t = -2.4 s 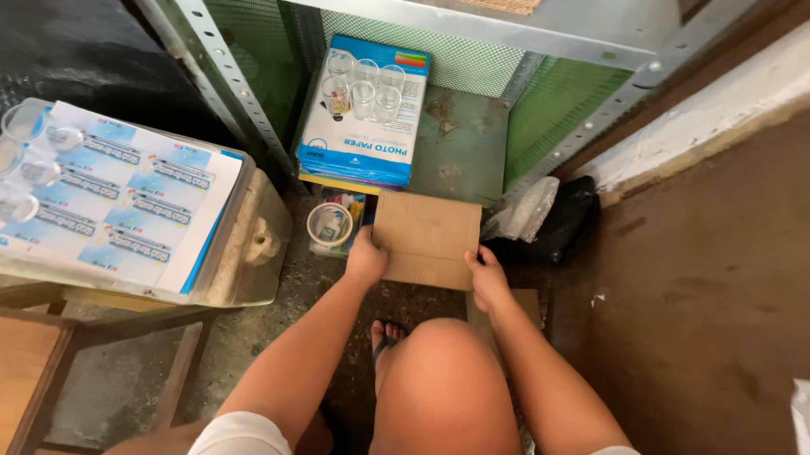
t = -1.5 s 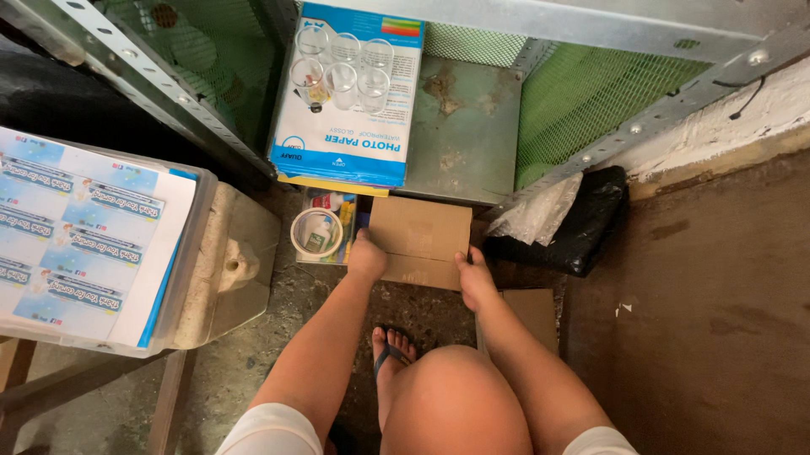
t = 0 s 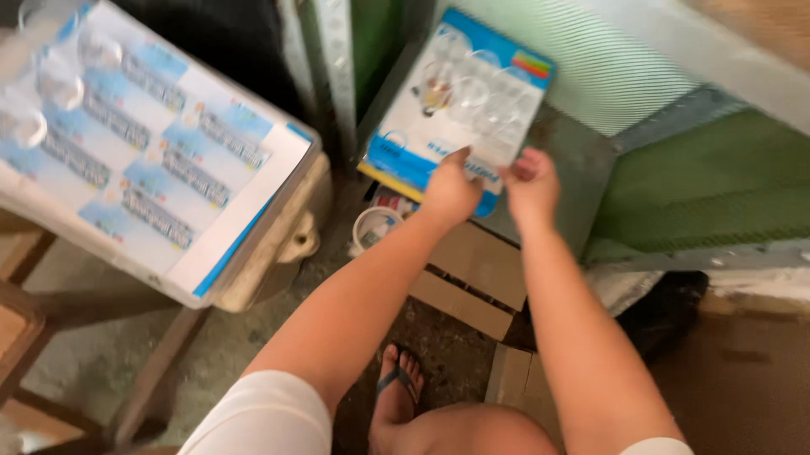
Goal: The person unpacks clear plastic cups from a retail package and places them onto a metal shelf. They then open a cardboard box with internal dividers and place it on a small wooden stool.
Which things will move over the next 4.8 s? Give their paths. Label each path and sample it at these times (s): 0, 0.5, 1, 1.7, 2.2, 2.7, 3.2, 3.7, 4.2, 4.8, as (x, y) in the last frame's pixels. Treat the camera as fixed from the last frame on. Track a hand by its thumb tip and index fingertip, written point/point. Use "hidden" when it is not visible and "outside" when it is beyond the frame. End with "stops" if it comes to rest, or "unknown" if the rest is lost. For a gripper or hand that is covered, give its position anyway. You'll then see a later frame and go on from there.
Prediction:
clear plastic cup: (499, 129) (491, 122) (492, 119) (467, 155) (205, 119) (114, 84) (107, 68) stops
left hand: (483, 180)/(473, 149) (489, 153)/(473, 113) (490, 155)/(481, 114) (450, 211)/(440, 169) (209, 188)/(180, 136) (115, 125)/(105, 96) (102, 98)/(92, 81) (204, 171)/(212, 141) (355, 185)/(362, 159) (461, 154)/(450, 124)
right hand: (494, 167)/(523, 148) (492, 140)/(515, 113) (490, 133)/(513, 118) (466, 174)/(495, 148) (220, 156)/(247, 110) (108, 123)/(139, 68) (96, 97)/(120, 41) (203, 167)/(198, 144) (363, 184)/(366, 159) (478, 145)/(497, 125)

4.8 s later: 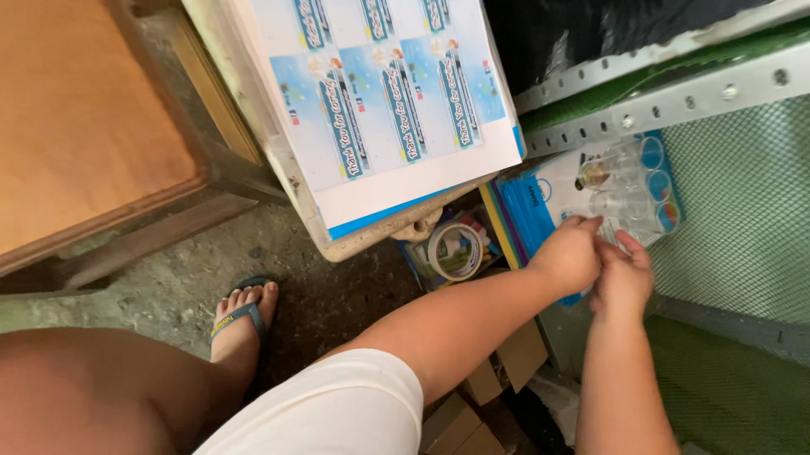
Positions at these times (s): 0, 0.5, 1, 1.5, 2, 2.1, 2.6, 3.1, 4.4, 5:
clear plastic cup: (618, 206) (622, 207) (623, 211) (628, 234) (550, 176) (521, 129) outside outside outside outside
left hand: (603, 249)/(609, 216) (607, 230)/(618, 194) (609, 229)/(618, 193) (610, 257)/(615, 232) (516, 198)/(532, 173) (481, 166)/(499, 139) outside outside (562, 235)/(545, 212) (600, 224)/(602, 196)
right hand: (598, 241)/(622, 236) (605, 225)/(631, 220) (604, 221)/(633, 215) (596, 239)/(631, 243) (512, 182)/(563, 183) (488, 148)/(540, 144) (360, 19)/outside outside (534, 221)/(548, 208) (598, 231)/(622, 224)

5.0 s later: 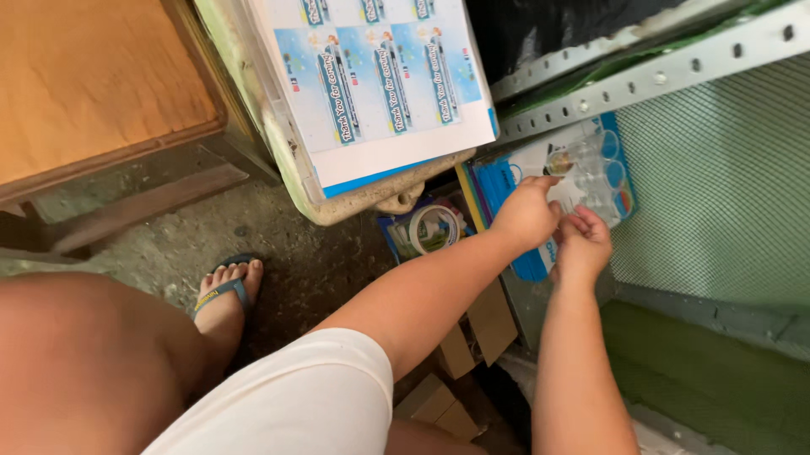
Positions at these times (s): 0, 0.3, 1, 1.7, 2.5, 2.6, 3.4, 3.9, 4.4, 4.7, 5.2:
clear plastic cup: (572, 161) (568, 164) (575, 163) (575, 194) (371, 14) outside outside outside stops
left hand: (563, 204)/(565, 180) (561, 188)/(570, 155) (570, 179)/(573, 144) (564, 208)/(564, 184) (370, 50)/(336, 8) (349, 16)/outside outside (384, 55)/(336, 35) (500, 225)/(475, 197) (547, 266)/(526, 242) (586, 211)/(597, 178)
right hand: (563, 214)/(583, 208) (564, 198)/(599, 192) (560, 178)/(584, 169) (554, 203)/(581, 206) (362, 45)/(407, 21) (342, 20)/(386, 2) outside (351, 40)/(375, 22) (475, 198)/(484, 186) (525, 237)/(536, 226) (587, 213)/(612, 201)

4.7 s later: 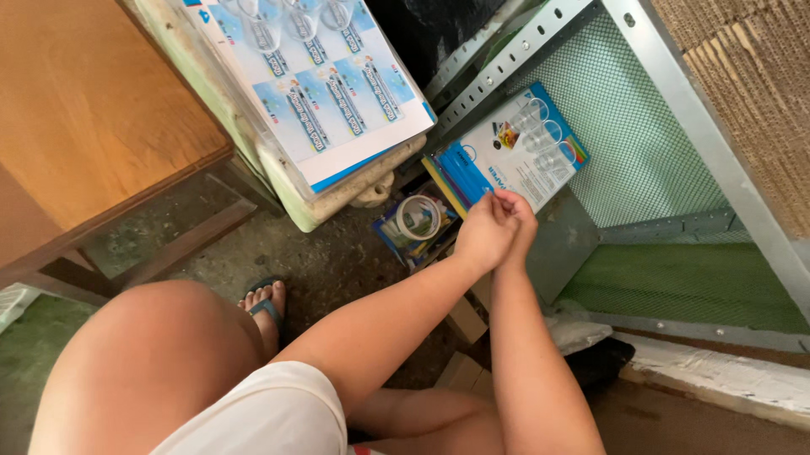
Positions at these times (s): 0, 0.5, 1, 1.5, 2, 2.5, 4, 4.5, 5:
clear plastic cup: (557, 158) (562, 159) (559, 155) (536, 181) (523, 194) (543, 201) (554, 199) (428, 86) (379, 55)
clear plastic cup: (542, 136) (542, 136) (550, 130) (524, 151) (516, 171) (524, 174) stops
clear plastic cup: (529, 116) (529, 116) (539, 111) (514, 132) (508, 150) stops
left hand: (510, 209)/(494, 199) (538, 164)/(540, 135) (553, 133)/(545, 121) (524, 148)/(522, 141) (507, 173)/(511, 159) (511, 195)/(512, 180) (555, 233)/(547, 200) (432, 128)/(406, 92) (396, 82)/(365, 62)
right hand: (493, 196)/(500, 185) (545, 169)/(562, 153) (556, 151)/(549, 146) (534, 175)/(531, 173) (517, 197)/(524, 182) (533, 212)/(563, 204) (531, 205)/(562, 200) (406, 111)/(443, 92) (395, 55)/(390, 58)

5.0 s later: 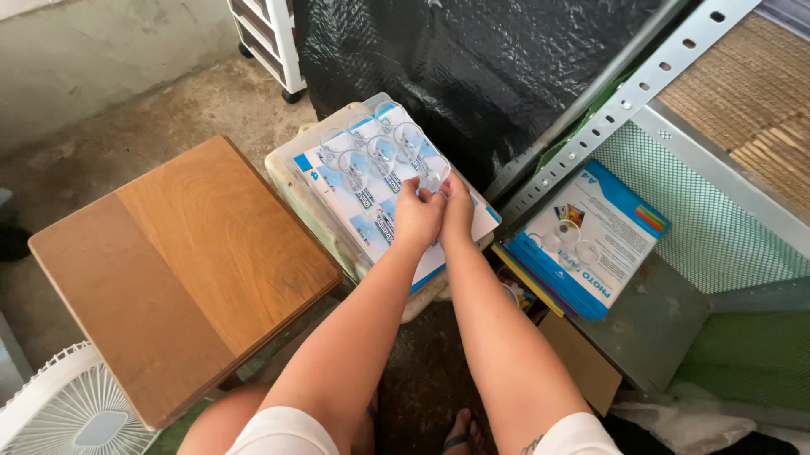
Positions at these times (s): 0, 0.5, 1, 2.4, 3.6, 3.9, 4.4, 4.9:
clear plastic cup: (433, 173) (430, 162) stops
clear plastic cup: (586, 253) (586, 253) (586, 253) (593, 262) (400, 172) stops
left hand: (449, 197)/(422, 182) (453, 189)/(422, 174) (477, 216)/(458, 203) (583, 274)/(585, 251) (401, 189)/(391, 179) (399, 186)/(384, 179) (397, 184)/(384, 174) (421, 212)/(414, 210)
right hand: (446, 174)/(442, 175) (439, 156)/(438, 151) (452, 205)/(465, 192) (568, 268)/(599, 262) (401, 194)/(414, 171) (397, 195)/(409, 172) (393, 191)/(406, 170) (410, 209)/(428, 196)

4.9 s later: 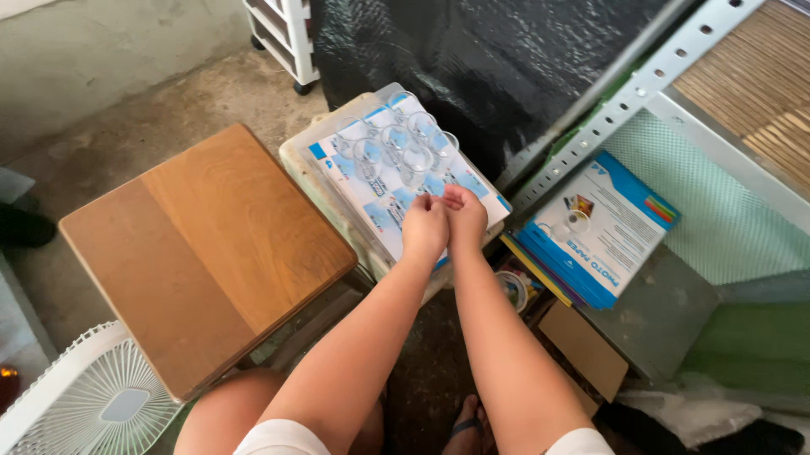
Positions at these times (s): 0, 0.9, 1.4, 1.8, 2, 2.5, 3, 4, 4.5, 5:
clear plastic cup: (572, 224) (572, 224) (576, 228) (581, 231) (586, 234) (490, 215) (405, 190) (394, 177) (380, 178) (380, 178)
left hand: (440, 202)/(431, 201) (563, 252)/(559, 226) (572, 247)/(569, 215) (573, 252)/(572, 223) (573, 263)/(573, 226) (473, 234)/(475, 212) (392, 206)/(393, 195) (383, 178)/(383, 180) (412, 212)/(412, 210) (495, 320)/(475, 294)
right hand: (428, 200)/(445, 187) (564, 257)/(603, 247) (557, 240)/(588, 228) (561, 241)/(590, 235) (565, 249)/(598, 242) (475, 235)/(503, 220) (397, 216)/(423, 193) (385, 196)/(411, 178) (396, 219)/(409, 204) (451, 304)/(453, 280)

